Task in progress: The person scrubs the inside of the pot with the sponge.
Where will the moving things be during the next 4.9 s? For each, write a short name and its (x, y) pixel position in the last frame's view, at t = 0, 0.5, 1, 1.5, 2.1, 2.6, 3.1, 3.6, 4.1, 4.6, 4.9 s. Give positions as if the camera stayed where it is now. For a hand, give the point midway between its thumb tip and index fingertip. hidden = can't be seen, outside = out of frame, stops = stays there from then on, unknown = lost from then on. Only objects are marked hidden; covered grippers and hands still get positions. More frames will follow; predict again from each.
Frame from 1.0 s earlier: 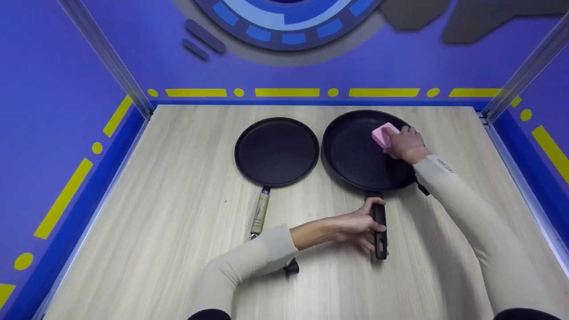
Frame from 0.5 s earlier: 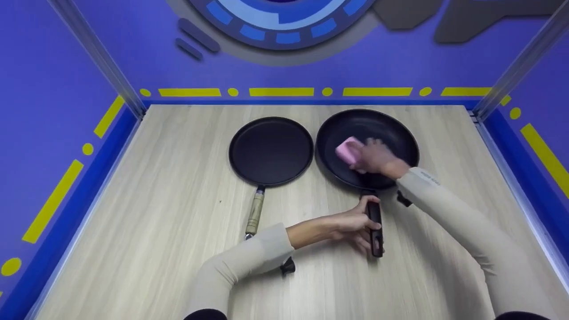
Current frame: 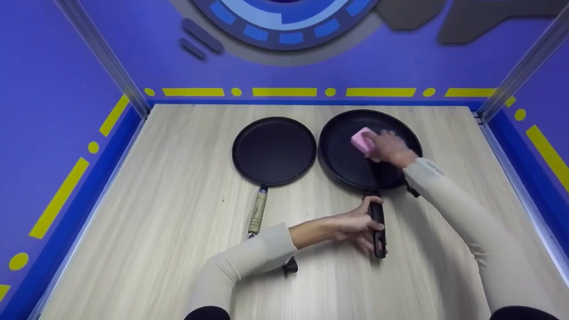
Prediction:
pink sponge: (365, 140) (359, 150) (368, 145) (364, 153) (386, 141) (349, 167) (382, 162) (379, 136) (373, 154) (366, 176) (347, 167)
right hand: (367, 149) (361, 159) (370, 154) (369, 158) (389, 152) (357, 173) (389, 165) (387, 144) unknown

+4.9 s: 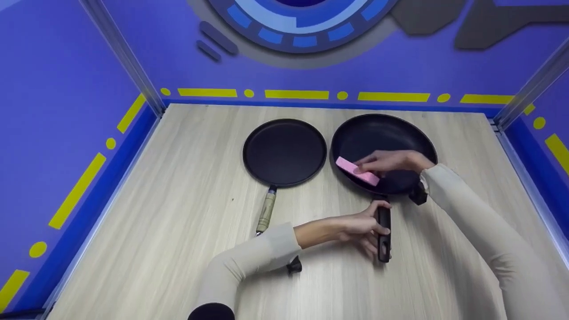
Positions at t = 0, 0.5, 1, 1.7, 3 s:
pink sponge: (357, 171) (389, 184) (395, 161) (401, 145) (461, 165)
right hand: (358, 176) (388, 186) (401, 166) (407, 151) (466, 165)

